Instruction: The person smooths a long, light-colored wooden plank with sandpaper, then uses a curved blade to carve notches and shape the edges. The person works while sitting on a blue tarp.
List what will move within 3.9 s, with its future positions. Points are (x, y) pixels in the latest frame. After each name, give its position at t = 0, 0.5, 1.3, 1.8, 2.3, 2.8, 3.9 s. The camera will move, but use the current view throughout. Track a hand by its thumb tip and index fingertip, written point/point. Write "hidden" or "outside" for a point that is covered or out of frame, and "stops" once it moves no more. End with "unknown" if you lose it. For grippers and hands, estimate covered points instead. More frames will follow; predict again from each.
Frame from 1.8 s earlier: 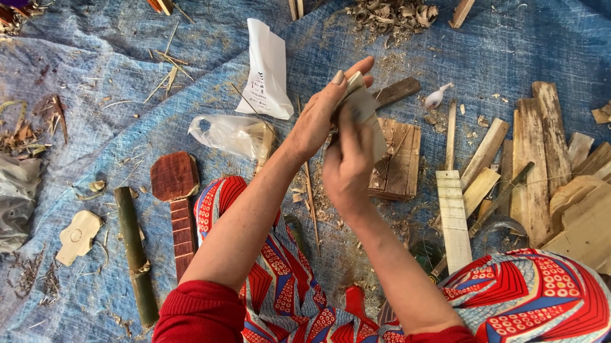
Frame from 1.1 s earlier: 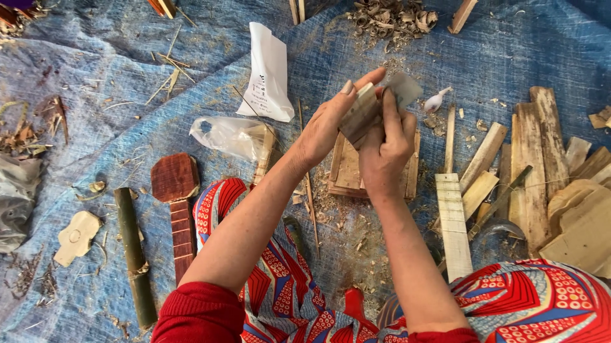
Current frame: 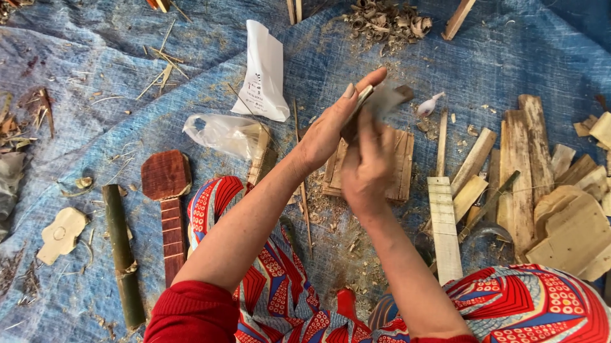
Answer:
long pale wooden plank with fret lines: (355, 112) (355, 101) (364, 119) (351, 110) (347, 115) (347, 106) (350, 99)
small piece of sandpaper: (384, 100) (366, 108) (402, 89) (359, 132) (378, 153) (401, 131) (417, 132)
left hand: (354, 93)/(382, 70) (350, 81)/(382, 62) (352, 79)/(390, 76) (325, 63)/(355, 58) (315, 69)/(326, 54) (321, 74)/(333, 61) (311, 70)/(329, 51)
right hand: (356, 135)/(368, 110) (349, 135)/(345, 102) (380, 123)/(383, 95) (349, 154)/(348, 136) (372, 166)/(374, 150) (383, 148)/(394, 125) (401, 146)/(414, 125)

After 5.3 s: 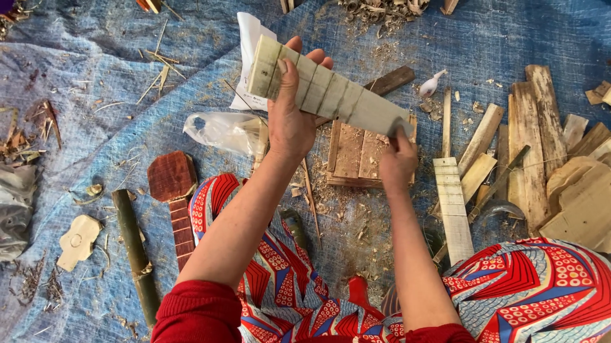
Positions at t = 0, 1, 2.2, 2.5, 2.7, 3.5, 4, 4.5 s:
long pale wooden plank with fret lines: (332, 92) (332, 97) (344, 42) (351, 59) (324, 71) (407, 52) (413, 52) (412, 51)
small piece of sandpaper: (400, 128) (422, 108) (404, 55) (390, 63) (414, 99) (468, 105) (467, 110) (457, 116)
left hand: (284, 64)/(297, 41) (328, 79)/(332, 65) outside (324, 24)/(336, 2) (247, 18)/(264, 0) (391, 75)/(389, 38) (397, 81)/(395, 33) (393, 81)/(386, 33)
right hand: (389, 147)/(397, 123) (405, 124)/(418, 109) (426, 84)/(419, 55) (406, 104)/(390, 77) (424, 110)/(406, 94) (442, 113)/(446, 91) (441, 115)/(445, 96) (430, 121)/(431, 103)

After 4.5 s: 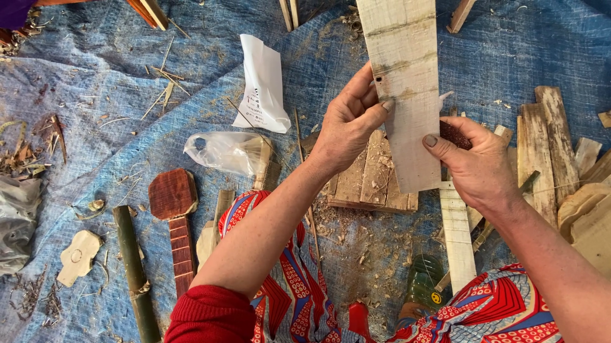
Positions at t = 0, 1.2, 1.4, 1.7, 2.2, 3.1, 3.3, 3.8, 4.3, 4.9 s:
long pale wooden plank with fret lines: (409, 71) (415, 78) (416, 79) (417, 79) (417, 83) (414, 77) (419, 81) (426, 86) (432, 94) (464, 103)
small piece of sandpaper: (454, 135) (443, 148) (444, 148) (444, 149) (438, 153) (438, 138) (435, 142) (428, 162) (425, 173) (426, 174)
left hand: (388, 102)/(382, 54) (389, 111)/(395, 57) (389, 113)/(396, 58) (390, 114)/(398, 59) (391, 109)/(393, 63) (368, 106)/(391, 59) (372, 107)/(396, 63) (382, 110)/(405, 69) (389, 116)/(413, 75) (405, 125)/(426, 95)
right hand: (427, 140)/(429, 121) (417, 149)/(417, 129) (416, 150)/(417, 129) (417, 151)/(418, 130) (414, 154)/(412, 135) (446, 141)/(443, 126) (441, 141)/(440, 129) (434, 142)/(429, 139) (427, 146)/(423, 136) (432, 146)/(431, 141)

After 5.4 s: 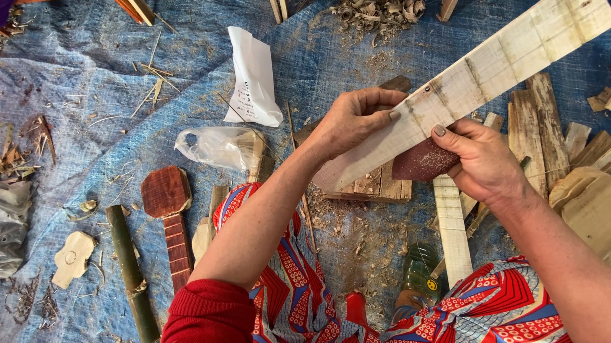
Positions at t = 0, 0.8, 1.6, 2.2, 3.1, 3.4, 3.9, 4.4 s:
long pale wooden plank with fret lines: (453, 93) (392, 60) (385, 61) (406, 62) (461, 72) (453, 70) (410, 76) (412, 90)
small piece of sandpaper: (423, 160) (414, 158) (414, 162) (416, 163) (423, 134) (427, 128) (508, 68) (449, 71)
left hand: (394, 112)/(406, 101) (367, 77)/(371, 73) (362, 71)/(367, 63) (377, 78)/(383, 69) (400, 106)/(410, 92) (399, 102)/(408, 92) (395, 101)/(402, 96) (402, 112)/(409, 105)
right hand: (436, 132)/(433, 126) (429, 129)/(420, 132) (424, 137)/(416, 138) (424, 139)/(419, 133) (446, 94)/(448, 76) (454, 101)/(447, 78) (491, 88)/(548, 45) (456, 75)/(474, 78)

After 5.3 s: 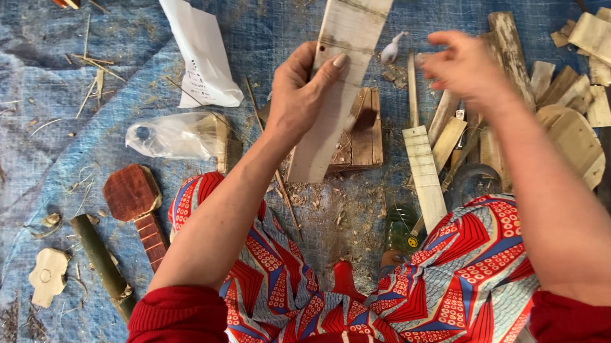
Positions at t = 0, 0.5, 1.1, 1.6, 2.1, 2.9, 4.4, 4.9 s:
long pale wooden plank with fret lines: (344, 62) (342, 46) (347, 47) (374, 62) (376, 63) (456, 106) (465, 130) (467, 132)
curved sickle blade with wooden handle: (475, 172) (475, 172) (475, 172) (480, 172) (534, 180) (409, 166) (414, 159) (417, 158)
left hand: (340, 61)/(341, 62) (337, 59)/(337, 52) (348, 52)/(340, 57) (364, 82)/(358, 76) (361, 83)/(358, 79) (398, 131)/(361, 133) (403, 159)/(407, 152) (405, 167)/(403, 159)
right hand: (421, 64)/(430, 40) (497, 219)/(490, 221) (468, 229)/(469, 230) (423, 261)/(421, 262) (491, 280)/(486, 284) (454, 223)/(456, 141) (447, 217)/(437, 161) (448, 215)/(475, 201)

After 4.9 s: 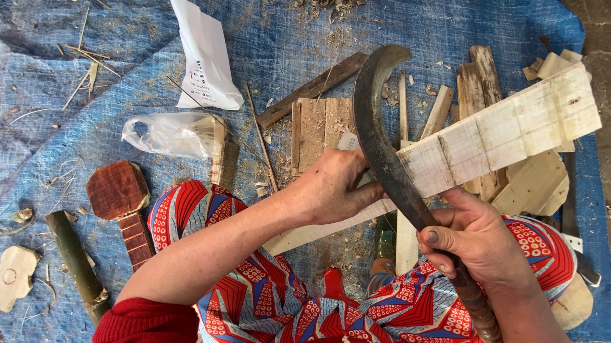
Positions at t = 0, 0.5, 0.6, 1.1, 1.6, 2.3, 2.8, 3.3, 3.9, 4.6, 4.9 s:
long pale wooden plank with fret lines: (441, 160) (443, 163) (443, 164) (443, 168) (442, 170) (435, 167) (435, 174) (435, 172) (429, 172) (382, 19) outside
curved sickle blade with wooden handle: (396, 181) (395, 182) (395, 182) (395, 183) (395, 186) (387, 186) (391, 191) (391, 190) (391, 188) (358, 38) (328, 17)
left hand: (385, 189)/(384, 181) (388, 195)/(387, 188) (387, 195)/(385, 189) (388, 198)/(382, 189) (392, 204)/(389, 192) (380, 202)/(384, 197) (384, 202)/(391, 193) (380, 199)/(388, 191) (385, 199)/(387, 190) (351, 51)/(358, 36) (323, 21)/(327, 21)
right hand: (423, 235)/(447, 223) (421, 232)/(418, 199) (422, 232)/(419, 199) (422, 232)/(421, 210) (420, 235)/(426, 216) (412, 236)/(409, 212) (417, 246)/(419, 230) (415, 246)/(415, 226) (416, 237)/(421, 228) (382, 72)/(383, 62) (344, 46)/(341, 37)

